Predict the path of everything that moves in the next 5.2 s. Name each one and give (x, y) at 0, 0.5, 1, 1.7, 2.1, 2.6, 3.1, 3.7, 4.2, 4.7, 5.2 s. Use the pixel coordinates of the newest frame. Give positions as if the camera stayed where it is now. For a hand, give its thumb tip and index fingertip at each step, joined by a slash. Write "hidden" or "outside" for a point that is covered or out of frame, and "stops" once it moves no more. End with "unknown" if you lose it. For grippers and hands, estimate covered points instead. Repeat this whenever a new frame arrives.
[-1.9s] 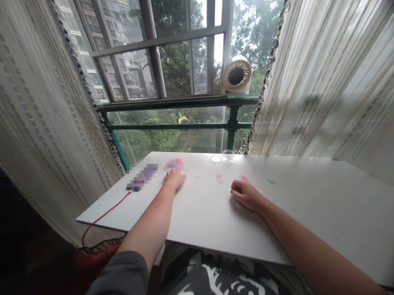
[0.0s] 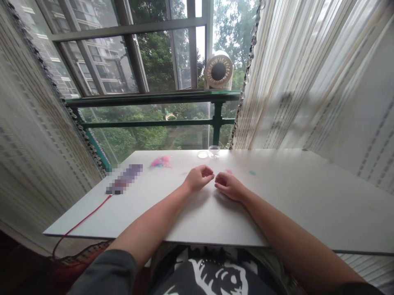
left hand: (214, 177)/(213, 175) (214, 181)/(212, 178) (216, 184)/(215, 179) (214, 182)/(215, 180) (215, 182)/(215, 181) (216, 184)/(215, 183) stops
right hand: (217, 186)/(218, 185) (218, 184)/(218, 184) (219, 182)/(219, 184) (219, 183)/(219, 184) (220, 183)/(219, 183) (221, 182)/(219, 183) (221, 182)/(220, 183) (220, 183)/(220, 183) (220, 183)/(220, 184) (220, 182)/(221, 184) (223, 176)/(224, 178)

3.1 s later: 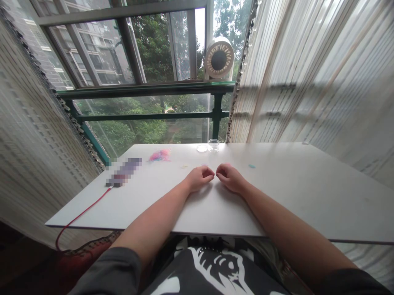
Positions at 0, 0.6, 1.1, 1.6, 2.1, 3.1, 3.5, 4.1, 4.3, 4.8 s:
small pink rubber band: (215, 175) (215, 175) (214, 175) (215, 176) (220, 171) (224, 168) (218, 174) (226, 169) (228, 168) (229, 166)
left hand: (214, 178)/(214, 176) (213, 177)/(214, 176) (213, 177)/(213, 176) (214, 178)/(213, 177) (213, 179)/(214, 177) (214, 178)/(215, 177) (212, 176)/(214, 175) (206, 168)/(207, 168) stops
right hand: (219, 175)/(218, 176) (219, 176)/(218, 176) (218, 176)/(218, 177) (218, 175)/(219, 177) (222, 170)/(222, 171) (226, 168)/(226, 169) (219, 175)/(220, 176) (229, 169)/(229, 171) (231, 169)/(231, 170) (232, 167)/(230, 169)

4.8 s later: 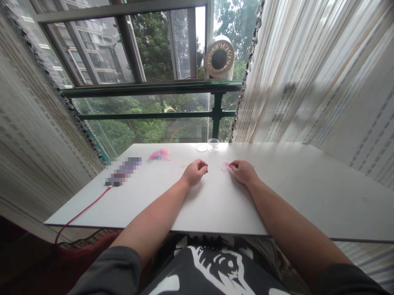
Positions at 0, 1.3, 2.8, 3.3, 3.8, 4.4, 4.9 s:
left hand: (206, 168)/(207, 167) (192, 164)/(195, 165) (173, 166)/(169, 164) (174, 165)/(175, 163) (174, 166)/(178, 164) (173, 166)/(171, 164) (169, 163)/(169, 164)
right hand: (232, 166)/(230, 168) (220, 174)/(223, 179) stops

